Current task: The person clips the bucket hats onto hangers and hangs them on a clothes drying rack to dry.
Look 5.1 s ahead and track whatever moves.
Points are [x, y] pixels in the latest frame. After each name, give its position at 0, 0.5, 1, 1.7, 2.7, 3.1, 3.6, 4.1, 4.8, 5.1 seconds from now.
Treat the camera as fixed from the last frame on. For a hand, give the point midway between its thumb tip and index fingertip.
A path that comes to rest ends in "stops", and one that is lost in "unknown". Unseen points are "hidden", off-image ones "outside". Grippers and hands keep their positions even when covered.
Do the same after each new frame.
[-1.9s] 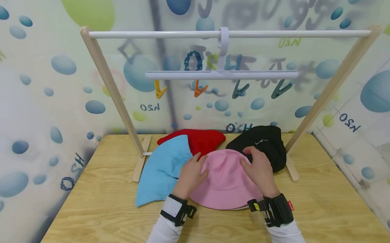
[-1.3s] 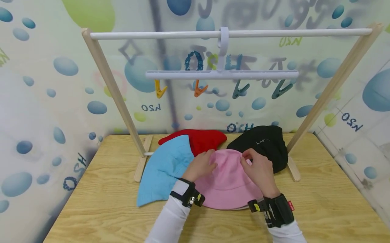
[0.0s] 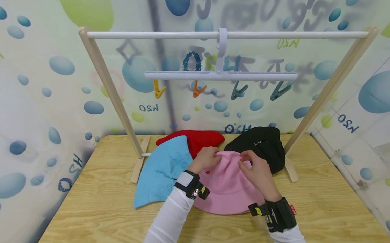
pink bucket hat: [225, 182] [226, 182] [227, 178] [225, 169] [207, 151] [200, 147] [193, 139] [180, 135] [170, 134] [163, 132]
left hand: [219, 156] [221, 156] [221, 152] [217, 147] [197, 129] [190, 124] [180, 118] [166, 114] [152, 113] [143, 111]
right hand: [237, 159] [238, 158] [237, 158] [239, 155] [233, 153] [231, 153] [230, 154] [227, 154] [212, 154] [204, 152]

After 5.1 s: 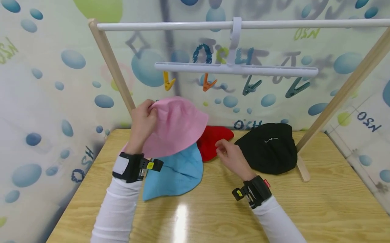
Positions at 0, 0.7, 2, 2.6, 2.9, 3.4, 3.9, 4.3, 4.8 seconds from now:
pink bucket hat: [172, 128] [164, 128] stops
left hand: [152, 106] [144, 106] [145, 106] [149, 104] [153, 103] [154, 101] stops
right hand: [213, 149] [193, 135] [166, 75] [162, 76] [161, 78] [161, 83] [158, 84] stops

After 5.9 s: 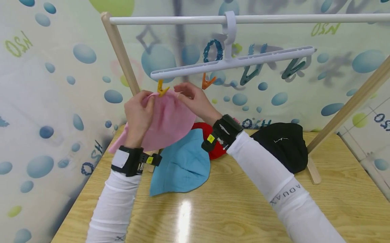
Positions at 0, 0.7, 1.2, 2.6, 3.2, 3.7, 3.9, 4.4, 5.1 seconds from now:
pink bucket hat: [163, 122] [160, 124] [162, 128] [163, 138] stops
light blue bucket hat: [182, 165] [182, 165] [182, 165] [182, 165] [182, 165] [182, 165] [182, 165] [190, 162] [190, 163]
left hand: [151, 94] [143, 95] [145, 102] [145, 109] [170, 121] [196, 163] [197, 176] [197, 183] [195, 178]
right hand: [173, 92] [195, 107] [203, 113] [210, 117] [214, 119] [214, 122] stops

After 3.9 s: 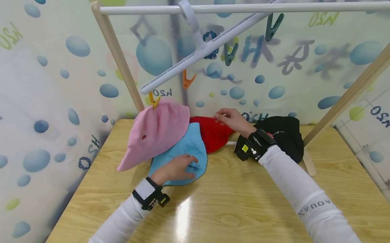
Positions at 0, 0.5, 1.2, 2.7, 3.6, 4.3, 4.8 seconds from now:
light blue bucket hat: [182, 154] [181, 155] [182, 154] [185, 137] [179, 134] [184, 126] [184, 125]
left hand: [193, 170] [194, 178] [192, 173] [170, 139] [165, 120] [174, 113] [172, 115]
right hand: [212, 117] [211, 116] [213, 118] [210, 121] [211, 122] [204, 97] [192, 78]

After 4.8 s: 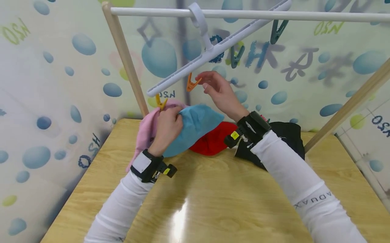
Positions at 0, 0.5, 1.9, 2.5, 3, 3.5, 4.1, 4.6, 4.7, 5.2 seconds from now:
light blue bucket hat: [191, 127] [193, 126] [195, 121] [198, 118] [194, 118] [195, 121] [201, 119] stops
left hand: [176, 116] [180, 114] [181, 107] [182, 101] [180, 101] [184, 99] [189, 93] [219, 114] [222, 119] [226, 142]
right hand: [198, 80] [197, 83] [190, 76] [190, 76] [193, 79] [212, 96] [224, 108] [228, 113] [229, 115] [234, 124]

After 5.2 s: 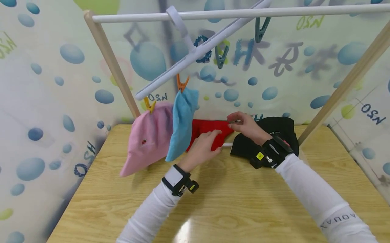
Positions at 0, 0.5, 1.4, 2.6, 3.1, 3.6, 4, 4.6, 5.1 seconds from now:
red bucket hat: [210, 130] [212, 134] [209, 133] [211, 133] [212, 129] [209, 126] [206, 124] [210, 123] [202, 129]
white hanger with colored clips: [195, 55] [195, 55] [195, 55] [195, 55] [195, 55] [193, 57] [190, 59] stops
left hand: [218, 140] [206, 149] [196, 143] [198, 134] [193, 131] [186, 126] [184, 122] [189, 121] [193, 118]
right hand: [226, 122] [229, 129] [230, 129] [229, 118] [224, 74] [218, 55] [217, 63] [214, 68] [215, 69]

